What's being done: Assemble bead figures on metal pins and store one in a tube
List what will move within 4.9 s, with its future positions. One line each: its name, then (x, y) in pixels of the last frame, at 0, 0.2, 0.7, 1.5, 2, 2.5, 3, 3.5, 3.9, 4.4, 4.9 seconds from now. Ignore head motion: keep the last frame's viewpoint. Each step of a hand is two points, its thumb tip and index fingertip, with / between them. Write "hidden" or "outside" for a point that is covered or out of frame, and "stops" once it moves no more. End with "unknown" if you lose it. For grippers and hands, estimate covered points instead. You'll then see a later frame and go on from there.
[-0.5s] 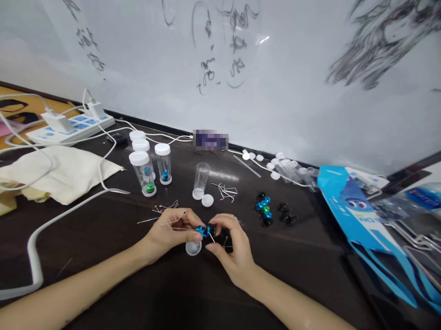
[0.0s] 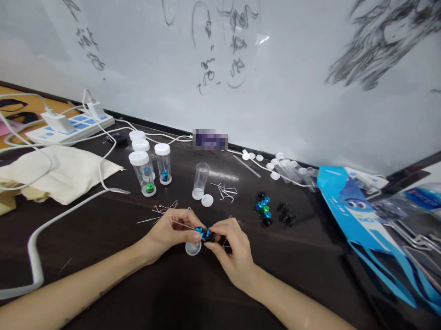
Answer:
right hand: (209, 240)/(209, 237) (211, 242)/(211, 244) (210, 240)/(210, 241) (214, 244)/(211, 247) (211, 240)/(208, 231) (211, 241)/(208, 239) (211, 240)/(209, 239) (210, 241)/(209, 241) (220, 240)/(212, 243) (212, 240)/(211, 240) (216, 237)/(212, 244)

